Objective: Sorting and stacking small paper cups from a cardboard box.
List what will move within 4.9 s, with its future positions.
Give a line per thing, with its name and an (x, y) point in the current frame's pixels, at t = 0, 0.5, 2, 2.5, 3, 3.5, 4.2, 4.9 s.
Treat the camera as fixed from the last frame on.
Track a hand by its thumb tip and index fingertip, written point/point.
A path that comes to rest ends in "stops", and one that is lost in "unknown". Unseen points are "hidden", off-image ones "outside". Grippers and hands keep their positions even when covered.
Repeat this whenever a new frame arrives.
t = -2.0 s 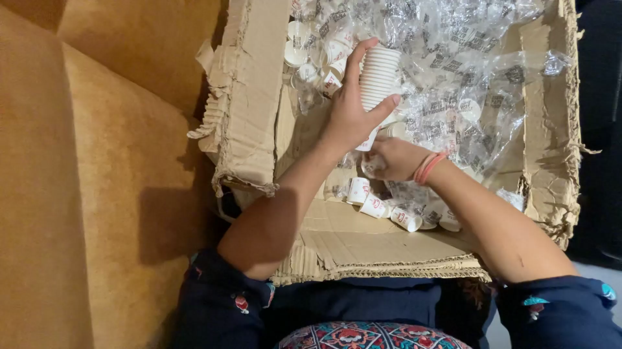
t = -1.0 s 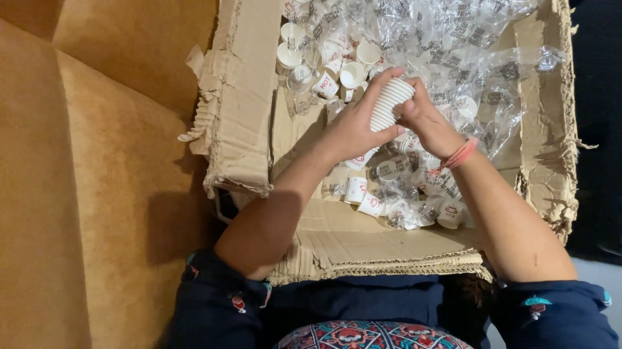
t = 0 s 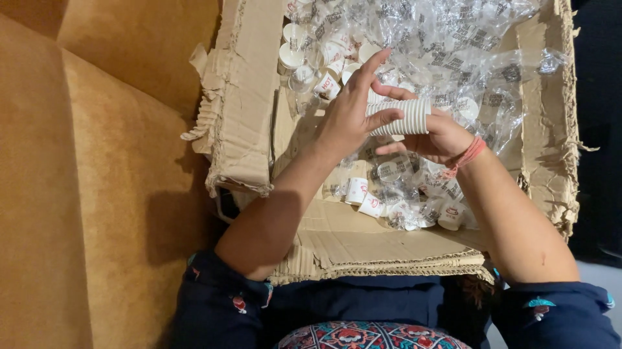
tall stack of white paper cups: (391, 117) (389, 121) (428, 75) (456, 69) (448, 102) (427, 105) (429, 86) (409, 101)
clear printed plastic sleeve: hidden hidden (373, 110) (377, 73) (374, 70) (371, 82) (364, 67) (361, 54)
left hand: (399, 120)/(383, 49) (398, 124)/(393, 53) (353, 141)/(359, 105) (369, 88)/(349, 38) (360, 89)/(360, 56) (382, 105)/(377, 54) (345, 63)/(351, 51) (354, 64)/(354, 63)
right hand: (404, 111)/(376, 88) (400, 125)/(369, 99) (432, 90)/(442, 42) (475, 82)/(477, 34) (454, 93)/(447, 68) (453, 96)/(425, 73) (453, 86)/(429, 53) (431, 101)/(402, 74)

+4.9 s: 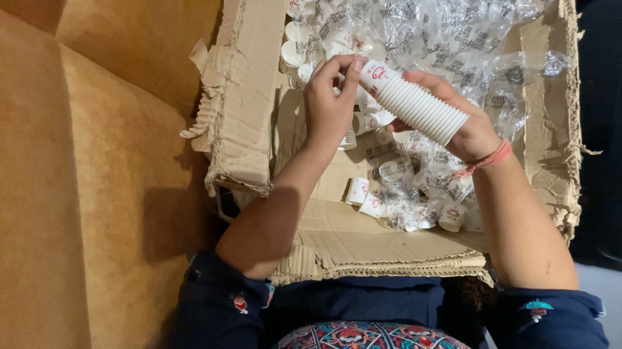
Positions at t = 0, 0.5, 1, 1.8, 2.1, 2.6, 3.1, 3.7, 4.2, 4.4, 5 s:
tall stack of white paper cups: (412, 102) (398, 98) (382, 112) (383, 110) (384, 107) (391, 100) (386, 89) (399, 94) (401, 91) (399, 90) (401, 86)
clear printed plastic sleeve: (364, 53) (362, 48) (364, 54) (378, 52) (383, 47) (391, 42) (392, 37) (420, 45) stops
left hand: (358, 63)/(358, 62) (380, 79)/(383, 70) (341, 70)/(346, 51) (380, 87)/(380, 59) (383, 94)/(388, 70) (380, 95)/(388, 72) (397, 119)/(386, 68) (405, 127)/(393, 78) (410, 124)/(391, 76) (405, 118)/(377, 59) (404, 120)/(382, 70)
right hand: (434, 102)/(406, 74) (404, 117)/(404, 69) (384, 140)/(378, 113) (374, 146)/(377, 102) (376, 140)/(378, 102) (369, 135)/(416, 101) (387, 145)/(407, 91) (415, 100)/(428, 92) (429, 92)/(445, 75) (413, 103)/(418, 91) (411, 107)/(430, 91)

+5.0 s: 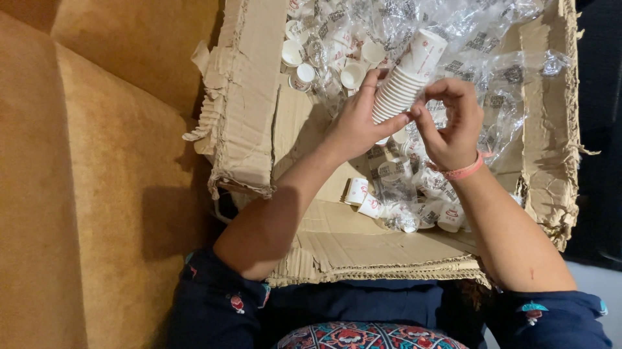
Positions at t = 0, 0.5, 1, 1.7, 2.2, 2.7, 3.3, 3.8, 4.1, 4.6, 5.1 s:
tall stack of white paper cups: (405, 82) (405, 82) (400, 82) (397, 82) (387, 78) (403, 83) (397, 84) (405, 107) (401, 110) (426, 118) (415, 121)
clear printed plastic sleeve: (424, 44) (425, 47) (415, 46) (409, 49) (394, 49) (389, 60) (387, 63) (395, 99) (393, 105) (426, 113) (413, 119)
left hand: (408, 118)/(386, 66) (413, 117)/(385, 56) (386, 92)/(385, 76) (370, 84)/(374, 92) (361, 87)/(363, 89) (388, 98)/(387, 101) (393, 107)/(389, 106) (393, 105)/(395, 109) (376, 90)/(383, 99) (378, 94)/(384, 104) (386, 98)/(384, 101)
right hand: (416, 104)/(435, 88) (413, 113)/(418, 101) (405, 109)/(412, 102) (407, 108)/(413, 102) (378, 148)/(399, 105) (421, 97)/(439, 101) (410, 105)/(430, 109) (420, 106)/(415, 83) (422, 106)/(415, 95) (475, 123)/(483, 113) (450, 128)/(465, 126)

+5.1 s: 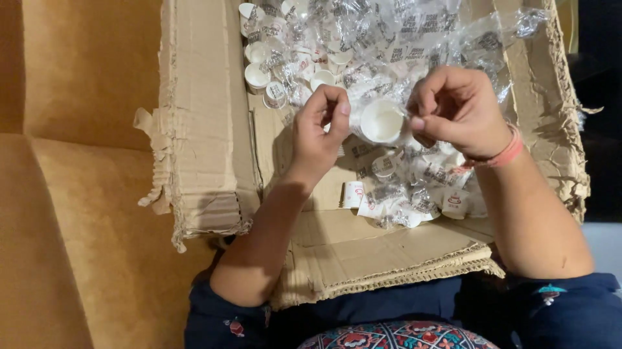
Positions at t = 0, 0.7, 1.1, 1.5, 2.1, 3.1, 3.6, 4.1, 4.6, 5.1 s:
tall stack of white paper cups: (379, 120) (381, 150) (415, 136) (412, 126) (406, 150) (389, 138) outside outside hidden hidden
clear printed plastic sleeve: (377, 118) (383, 145) (420, 131) (416, 119) (408, 145) (387, 137) outside outside hidden hidden
left hand: (345, 102)/(345, 105) (301, 99)/(319, 88) (382, 141)/(389, 88) (424, 157)/(418, 101) (411, 178)/(422, 134) (418, 162)/(417, 101) (428, 162)/(414, 89) (396, 135)/(387, 95) (383, 120)/(368, 86) (392, 129)/(386, 96)
right hand: (416, 119)/(431, 115) (421, 114)/(425, 114) (458, 117)/(482, 113) (453, 124)/(500, 86) (407, 150)/(414, 157) (423, 168)/(456, 108) outside outside (569, 178)/(604, 153) (459, 127)/(458, 114)

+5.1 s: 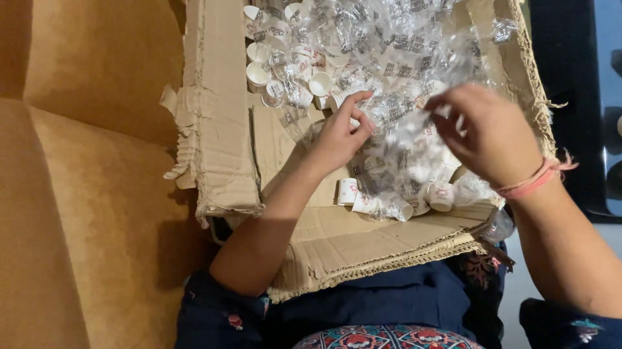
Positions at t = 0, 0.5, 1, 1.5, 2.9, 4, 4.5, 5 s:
clear printed plastic sleeve: (403, 131) (346, 81) (335, 77) (367, 80) (393, 51) hidden hidden hidden
short stack of paper cups: hidden hidden (322, 145) (322, 145) (322, 145) (344, 123) (328, 130) (329, 133)
small paper cup with red print: hidden hidden hidden hidden hidden (344, 135) (339, 203) (341, 209)
left hand: (374, 127)/(367, 95) (326, 95)/(314, 74) (324, 97)/(295, 70) (311, 84)/(318, 83) (289, 98)/(261, 69) (338, 121)/(332, 108) (338, 131)/(331, 120) (338, 133)/(333, 122)
right hand: (436, 121)/(435, 108) (370, 111)/(363, 86) (429, 62)/(460, 24) (411, 76)/(420, 56) (422, 57)/(427, 40) (361, 131)/(352, 122) (339, 158)/(332, 136) (352, 222)/(319, 202)

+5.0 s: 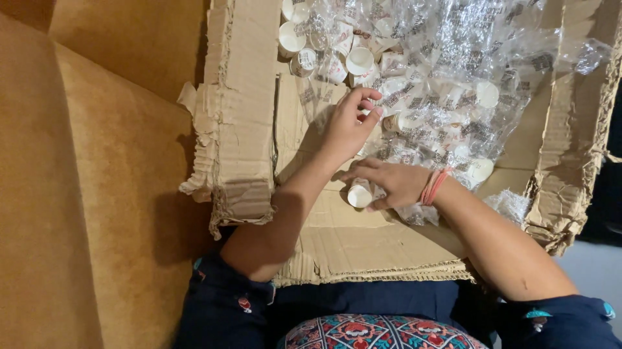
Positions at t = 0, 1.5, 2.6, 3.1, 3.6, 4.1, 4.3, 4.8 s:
short stack of paper cups: (371, 109) (415, 83) (385, 84) (387, 87) (395, 93) stops
small paper cup with red print: (361, 192) (367, 167) stops
few nested paper cups: hidden hidden (458, 63) (444, 64) (412, 85) (419, 79) (422, 79) (429, 72)
left hand: (380, 111)/(378, 98) (418, 105)/(404, 66) (406, 98)/(394, 63) (408, 100)/(396, 64) (417, 107)/(404, 71) (406, 116)/(407, 64) stops
right hand: (369, 207)/(340, 178) (436, 88)/(430, 92) (453, 77)/(461, 66) (444, 79)/(453, 63) (423, 101)/(420, 93) (440, 88)/(436, 79) (427, 97)/(434, 84) (450, 80)/(442, 74)

